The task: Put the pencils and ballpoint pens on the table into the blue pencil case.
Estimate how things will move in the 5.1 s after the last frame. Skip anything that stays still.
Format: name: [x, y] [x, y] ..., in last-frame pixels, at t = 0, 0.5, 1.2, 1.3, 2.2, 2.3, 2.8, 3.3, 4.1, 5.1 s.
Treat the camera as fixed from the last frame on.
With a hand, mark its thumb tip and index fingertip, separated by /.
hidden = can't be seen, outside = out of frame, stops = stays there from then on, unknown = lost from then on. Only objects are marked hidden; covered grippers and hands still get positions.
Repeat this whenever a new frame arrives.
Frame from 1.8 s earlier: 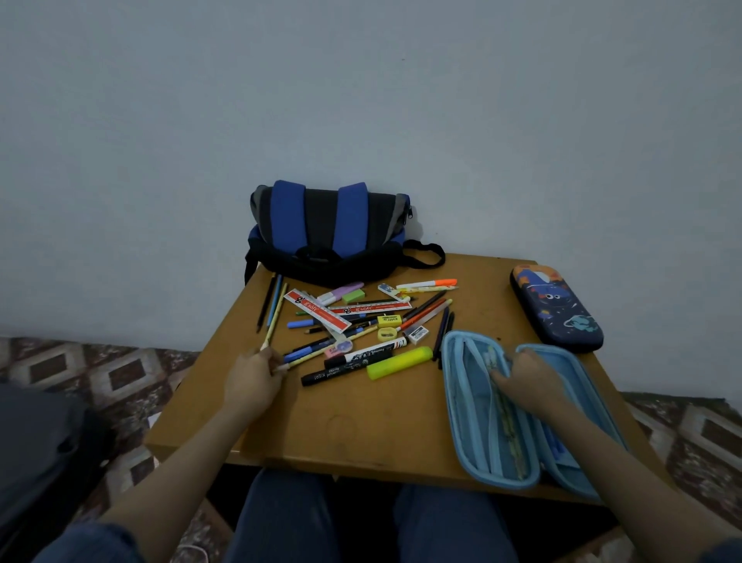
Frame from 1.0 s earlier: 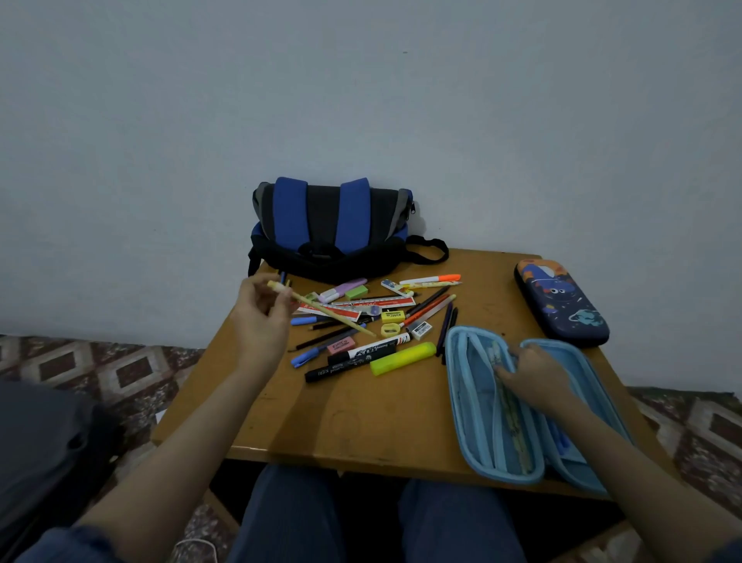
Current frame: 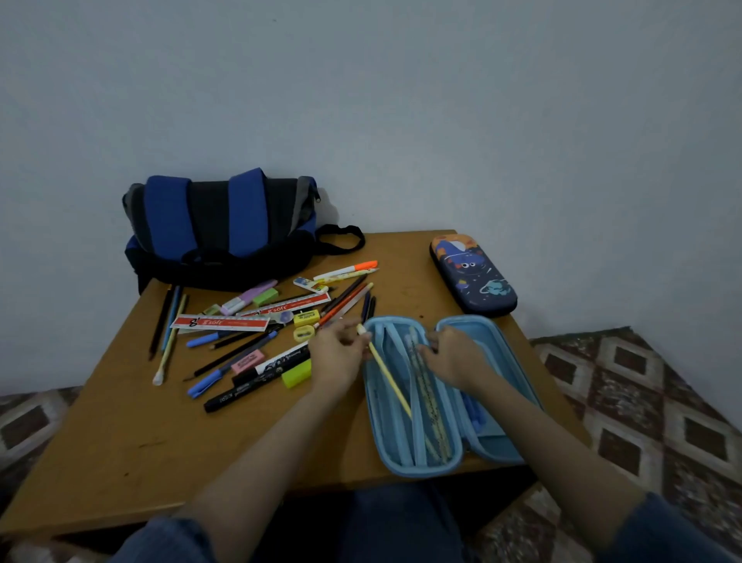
pale yellow pencil: [391, 382] [413, 394] [422, 402] [422, 402] [422, 402] [422, 402] [422, 402] [422, 402] [422, 402] hidden
yellow patterned pencil with white cap: [170, 339] [170, 339] [170, 339] [170, 339] [170, 339] [171, 336] [148, 332] [143, 320] [371, 367] [401, 388]
left hand: [363, 331]/[359, 318] [425, 382]/[399, 393] [384, 363]/[384, 351] [343, 350]/[345, 342] [168, 368]/[153, 376] [164, 367]/[154, 372] [120, 340]/[121, 345] [100, 304]/[98, 301] [328, 312]/[325, 306] [404, 374]/[386, 341]
right hand: [416, 340]/[436, 357] [423, 345]/[436, 353] [414, 345]/[425, 332] [415, 346]/[427, 336] [414, 348]/[438, 360] [413, 347]/[440, 360] [400, 354]/[424, 359] [389, 368]/[423, 366] [410, 363]/[416, 372] [411, 366]/[413, 375]

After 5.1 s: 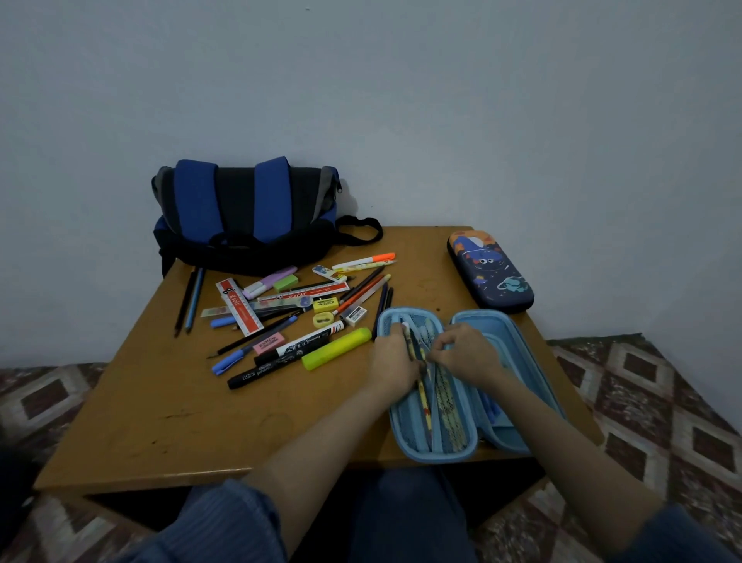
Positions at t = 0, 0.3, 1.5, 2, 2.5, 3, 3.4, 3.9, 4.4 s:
black pencil: [249, 338] [249, 338] [249, 338] [255, 336] [259, 334] [220, 314] [303, 304] [395, 349] [425, 371]
left hand: [421, 363]/[404, 330] [414, 365]/[415, 374] [207, 339]/[207, 338] [214, 353]/[212, 351] [224, 348]/[225, 345] [187, 302]/[187, 305] [258, 259]/[254, 259] [355, 314]/[355, 319] [414, 346]/[401, 330]
right hand: [428, 356]/[430, 364] [429, 352]/[431, 361] [409, 346]/[421, 353] [412, 349]/[423, 355] [412, 348]/[423, 353] [410, 357]/[424, 349] [424, 357]/[434, 364] [430, 348]/[436, 358] [426, 350]/[429, 356]

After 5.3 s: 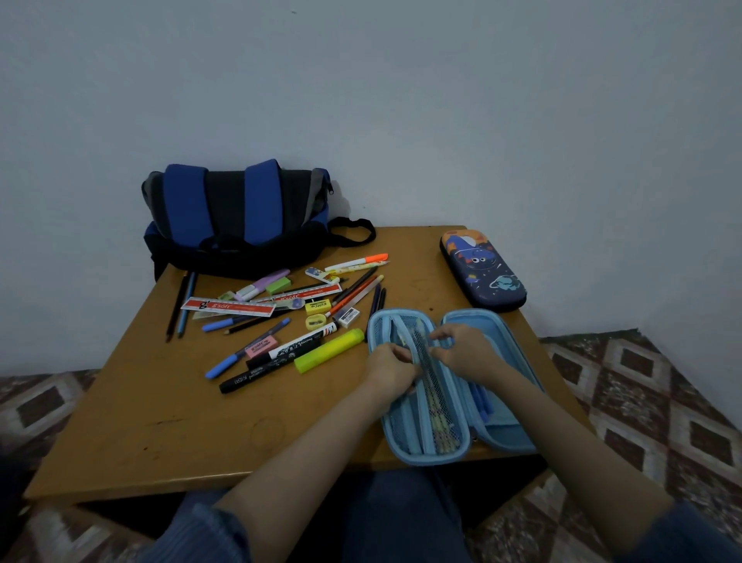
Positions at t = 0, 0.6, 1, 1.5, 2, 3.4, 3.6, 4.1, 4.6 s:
light blue pencil case: [459, 384] [459, 382] [461, 382] [462, 383] [461, 381] [458, 387] [458, 387] [441, 385] [440, 384]
black pencil: [259, 319] [259, 319] [258, 320] [264, 322] [241, 308] [424, 376] hidden hidden hidden
left hand: [416, 369]/[411, 360] [225, 330]/[224, 328] [219, 330]/[222, 324] [233, 338]/[230, 324] [206, 289]/[208, 293] [401, 356]/[404, 367] [426, 374]/[414, 375] [394, 373]/[391, 374] [314, 346]/[315, 338]
right hand: [427, 344]/[430, 330] [419, 346]/[428, 332] [416, 348]/[428, 338] [417, 348]/[430, 331] [401, 339]/[425, 329] [435, 342]/[442, 347] [442, 351]/[451, 350] [445, 355]/[459, 355] [406, 325]/[409, 327]

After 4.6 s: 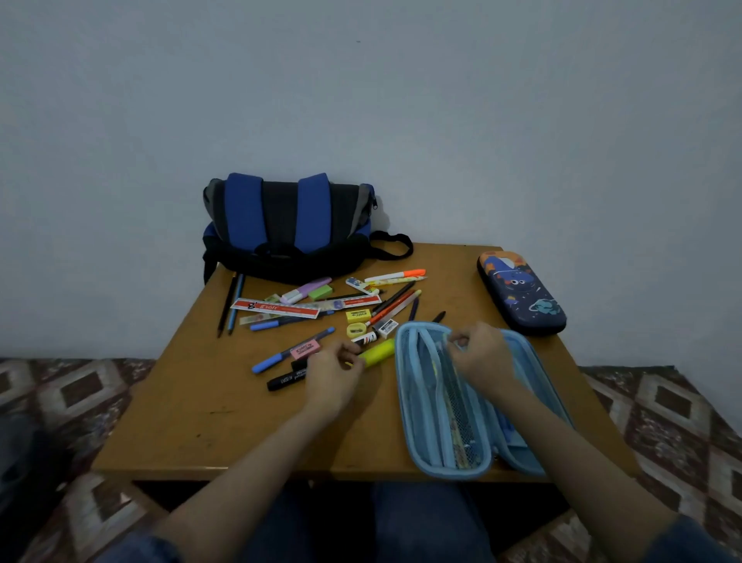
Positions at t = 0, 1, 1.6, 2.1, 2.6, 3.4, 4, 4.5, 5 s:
blue ballpoint pen: [293, 351] [285, 351] [397, 283] [509, 322] [508, 339] [507, 388] stops
left hand: [359, 353]/[359, 346] [216, 383]/[212, 366] [280, 356]/[276, 333] [484, 406]/[470, 357] [478, 413]/[465, 362] [478, 410]/[466, 362] [479, 409]/[465, 362] [272, 354]/[257, 329] [235, 363]/[226, 341]
right hand: [448, 340]/[450, 343] [275, 352]/[268, 346] [399, 265]/[400, 263] [514, 300]/[511, 271] [511, 320]/[512, 296] [500, 351]/[478, 337] [500, 354]/[492, 345] [417, 313]/[407, 313] [293, 335]/[280, 316]

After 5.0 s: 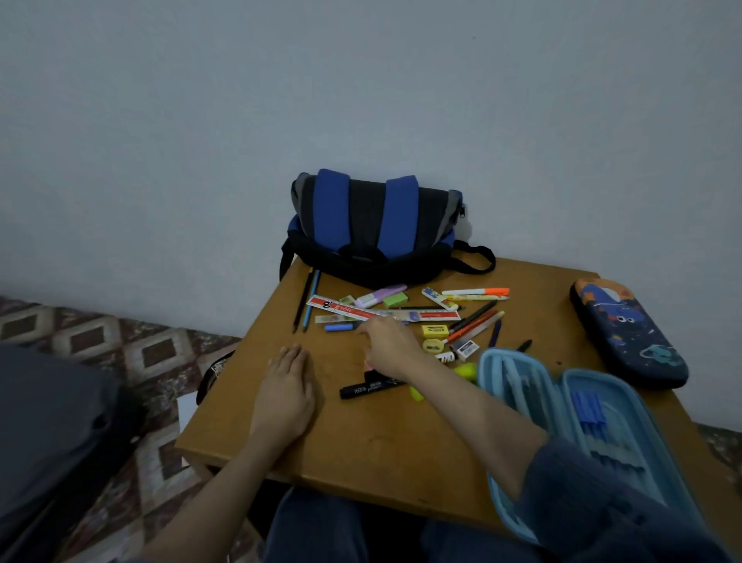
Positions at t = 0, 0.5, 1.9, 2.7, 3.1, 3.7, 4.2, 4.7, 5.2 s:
blue ballpoint pen: [361, 326] [367, 337] [639, 387] [609, 405] [620, 450] [624, 453] [624, 455] hidden hidden
left hand: [310, 363]/[302, 338] [311, 365]/[303, 339] [586, 471]/[577, 414] [584, 471]/[575, 415] [593, 477]/[576, 418] [597, 479]/[576, 416] [420, 368]/[409, 335] [332, 367]/[332, 340] [330, 365]/[331, 340]
right hand: [369, 343]/[356, 321] [358, 339]/[348, 324] [639, 357]/[641, 321] [611, 374]/[603, 348] [608, 414]/[595, 396] [615, 416]/[590, 390] [603, 385]/[583, 359] [485, 333]/[468, 332] [502, 338]/[491, 345]

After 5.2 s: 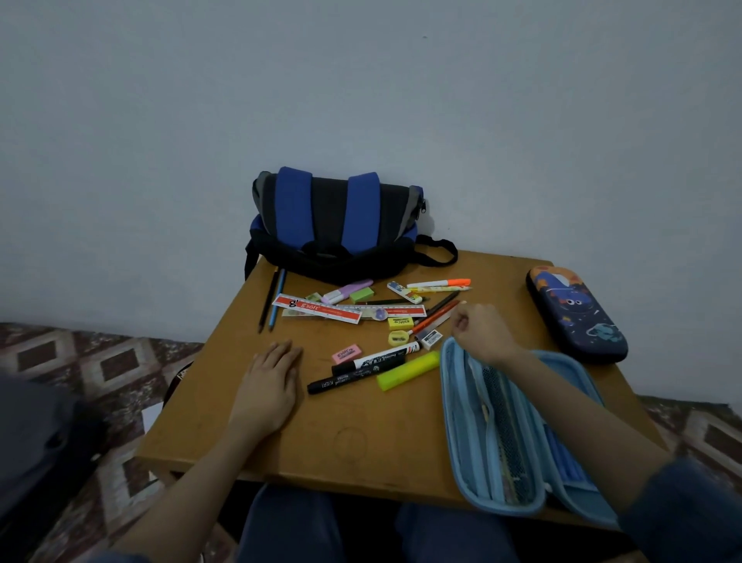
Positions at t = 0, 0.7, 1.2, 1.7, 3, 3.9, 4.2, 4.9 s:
black ballpoint pen: [437, 306] [437, 306] [437, 306] [437, 306] [437, 306] [431, 316] [432, 318] [478, 284]
black marker: [356, 374] [356, 374] [353, 373] [367, 361] stops
left hand: [297, 362]/[298, 337] [292, 356]/[283, 330] [292, 357]/[283, 330] [292, 358]/[283, 330] [304, 345]/[307, 330] [307, 341]/[308, 332] [307, 341]/[308, 331] [327, 331]/[323, 322]
right hand: [462, 325]/[452, 333] [387, 308]/[380, 310] [368, 374]/[367, 356] [376, 360]/[369, 343] [461, 347]/[447, 347] [424, 330]/[425, 315] [420, 335]/[427, 319] [479, 275]/[471, 270]

